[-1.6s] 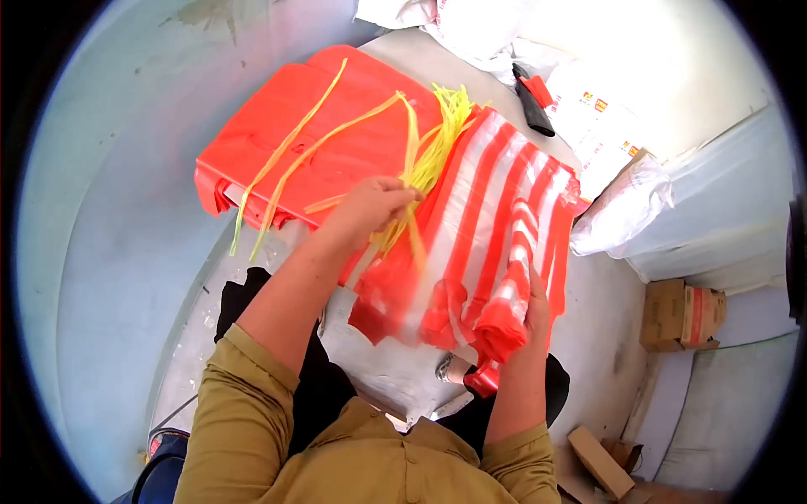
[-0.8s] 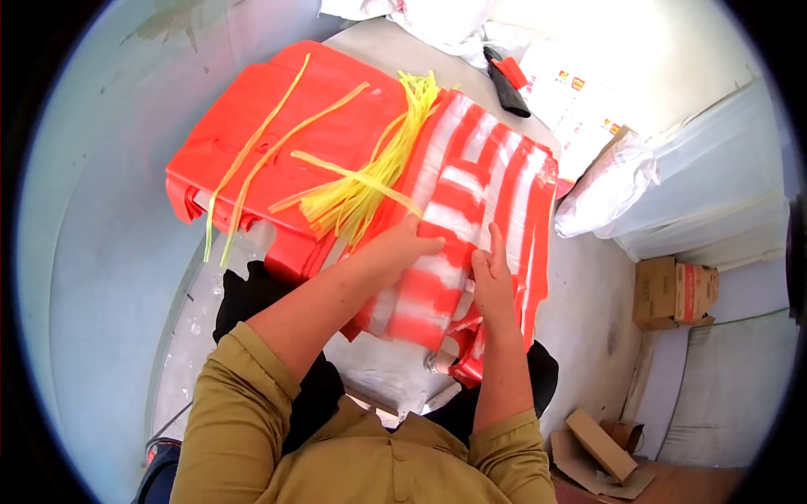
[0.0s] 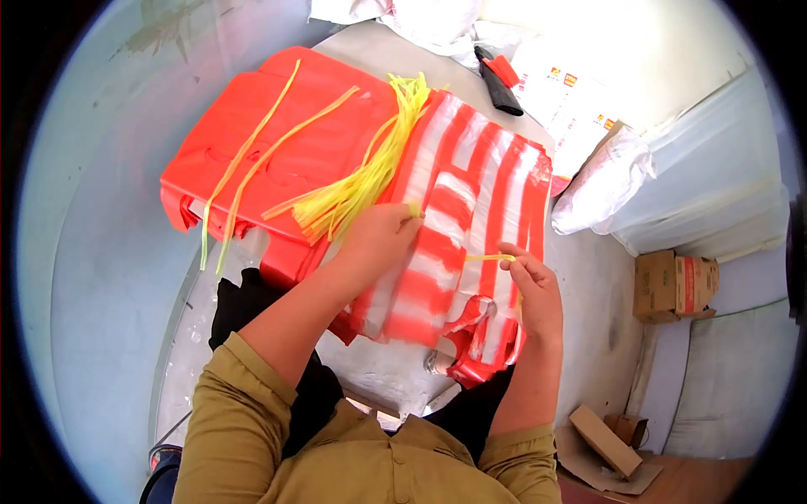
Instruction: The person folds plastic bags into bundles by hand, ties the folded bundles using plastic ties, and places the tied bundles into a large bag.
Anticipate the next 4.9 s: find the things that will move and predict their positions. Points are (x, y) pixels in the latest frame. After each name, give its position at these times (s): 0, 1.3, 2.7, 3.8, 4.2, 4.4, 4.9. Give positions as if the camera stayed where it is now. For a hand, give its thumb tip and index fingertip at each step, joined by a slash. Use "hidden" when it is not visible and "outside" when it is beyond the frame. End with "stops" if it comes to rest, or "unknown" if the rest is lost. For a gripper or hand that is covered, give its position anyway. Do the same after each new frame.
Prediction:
folded red-and-white striped bag bundle: (438, 251) (433, 253) (430, 254) (421, 250) stops
yellow plastic tie: (472, 257) (435, 226) (425, 235) (422, 234) (417, 197) (440, 219) (429, 218)
left hand: (417, 226)/(412, 225) (426, 230)/(422, 228) (397, 225)/(396, 227) (407, 214)/(398, 218) (417, 222)/(418, 219) (432, 229)/(438, 212) (421, 227)/(415, 228)
right hand: (513, 261)/(500, 259) (435, 228)/(439, 216) (444, 237)/(444, 233) (437, 228)/(428, 235) (422, 230)/(419, 226) (426, 229)/(416, 227) (429, 228)/(433, 223)

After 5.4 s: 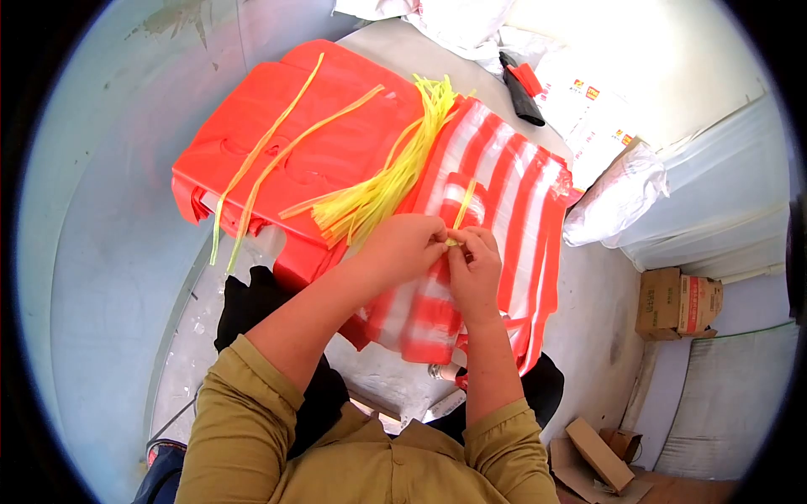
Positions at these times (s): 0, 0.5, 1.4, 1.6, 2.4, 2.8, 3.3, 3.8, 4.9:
folded red-and-white striped bag bundle: (443, 265) (443, 265) (449, 265) (451, 269) (441, 259) (456, 267) (454, 269) (460, 283) (506, 352)
yellow plastic tie: (451, 239) (447, 244) (446, 251) (448, 253) (446, 255) (460, 255) (459, 260) (468, 276) (513, 344)
left hand: (441, 243)/(435, 239) (438, 240)/(434, 240) (430, 231)/(431, 215) (434, 275)/(431, 250) (428, 221)/(448, 238) (467, 266)/(468, 259) (457, 255)/(464, 258) (470, 266)/(468, 257) (467, 269)/(474, 232)
right hand: (453, 245)/(450, 230) (449, 247)/(446, 233) (474, 266)/(491, 241) (467, 278)/(490, 247) (438, 300)/(466, 267) (466, 294)/(488, 267) (458, 303)/(481, 269) (482, 304)/(476, 289) (512, 385)/(518, 352)

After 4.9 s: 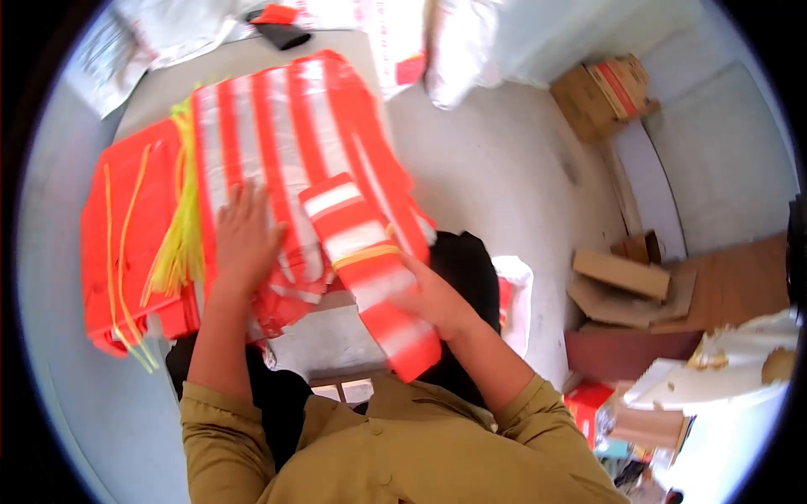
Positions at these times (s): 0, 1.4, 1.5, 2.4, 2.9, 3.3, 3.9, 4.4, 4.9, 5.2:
folded red-and-white striped bag bundle: (368, 267) (480, 318) (479, 315) (482, 313) (465, 314) (471, 311) (486, 293) hidden hidden hidden
yellow plastic tie: (366, 256) (482, 315) (481, 311) (482, 309) (465, 312) (471, 309) hidden hidden hidden hidden
right hand: (387, 299)/(389, 255) (475, 335)/(477, 332) (475, 333)/(477, 330) (467, 338)/(479, 337) (447, 338)/(445, 333) (476, 322)/(474, 317) (489, 306)/(488, 305) (365, 209)/(352, 174) (308, 205)/(296, 176) (322, 237)/(298, 226)

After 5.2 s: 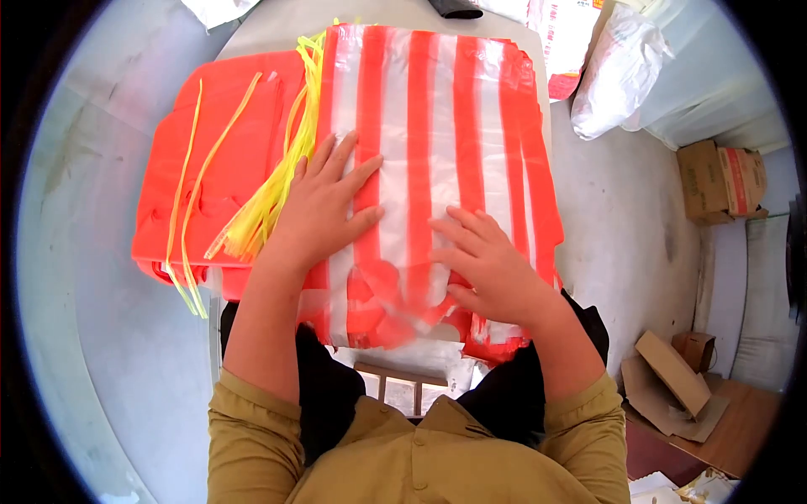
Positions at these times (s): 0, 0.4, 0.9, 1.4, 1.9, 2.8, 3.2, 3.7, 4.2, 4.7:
left hand: (373, 209)/(374, 160) (372, 205)/(373, 157) (417, 257)/(422, 238) (336, 179)/(358, 181) (312, 185)/(306, 167) (295, 259)/(337, 288) (275, 244)/(347, 276) (279, 251)/(341, 312) (308, 288)/(326, 334) (292, 245)/(330, 312)
right hand: (459, 272)/(437, 252) (440, 288)/(433, 284) (450, 250)/(445, 227) (446, 238)/(445, 221) (459, 221)/(455, 203) (451, 243)/(449, 233) (453, 232)/(449, 223) (455, 227)/(452, 220) (436, 275)/(429, 264) (440, 304)/(436, 302)

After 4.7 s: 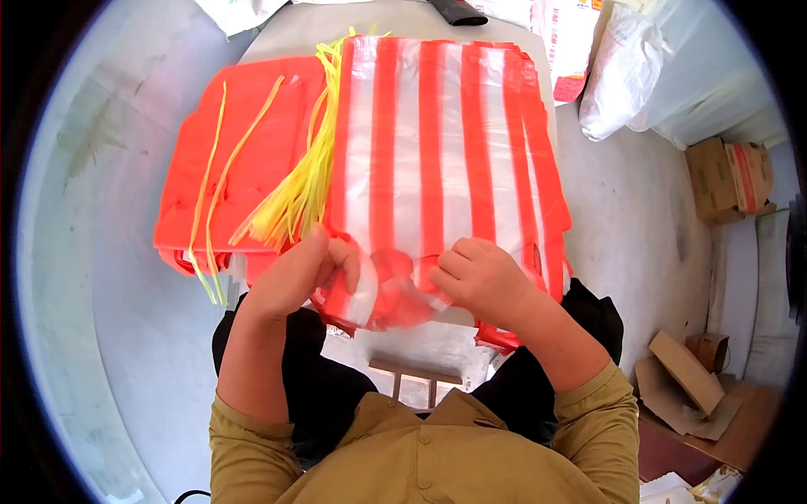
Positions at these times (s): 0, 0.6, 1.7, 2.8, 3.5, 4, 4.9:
batch of red-and-white striped plastic bags: (426, 174) (434, 164) (434, 160) (440, 161) (435, 161) (429, 158) (430, 157)
left hand: (316, 219)/(349, 287) (418, 193)/(439, 209) (429, 247)/(437, 231) (428, 220)/(422, 221) (421, 265)/(433, 252) (420, 268)/(435, 255) (422, 260)/(432, 251)
right hand: (452, 283)/(448, 280) (458, 288)/(454, 286) (470, 236)/(467, 222) (548, 254)/(508, 260) (489, 220)/(473, 248) (466, 199)/(443, 209) (454, 217)/(445, 191)

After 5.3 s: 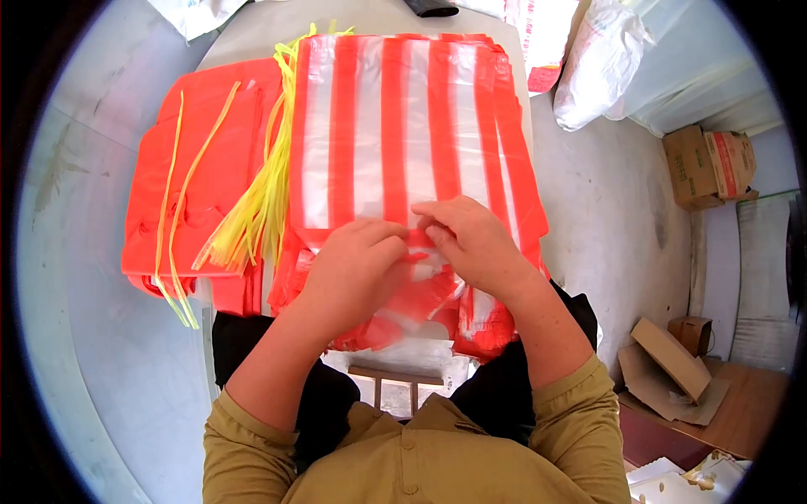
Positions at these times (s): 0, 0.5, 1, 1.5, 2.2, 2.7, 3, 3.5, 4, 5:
batch of red-and-white striped plastic bags: (395, 168) (394, 168) (391, 166) (389, 165) (390, 163) (395, 191) (400, 185) (400, 180) (404, 180) (406, 173)
left hand: (399, 266)/(400, 250) (390, 250)/(387, 240) (384, 262)/(397, 233) (374, 251)/(389, 230) (312, 245)/(331, 222) (341, 271)/(340, 264) (341, 248)/(332, 253) (337, 232)/(317, 249) (314, 246)/(310, 239) (300, 254)/(324, 221)
right hand: (431, 231)/(418, 206) (425, 273)/(416, 261) (425, 263)/(412, 247) (434, 247)/(417, 232) (441, 243)/(427, 230) (459, 260)/(463, 257) (448, 222)/(460, 225) (501, 236)/(500, 189) (509, 228)/(501, 221) (517, 237)/(498, 213)

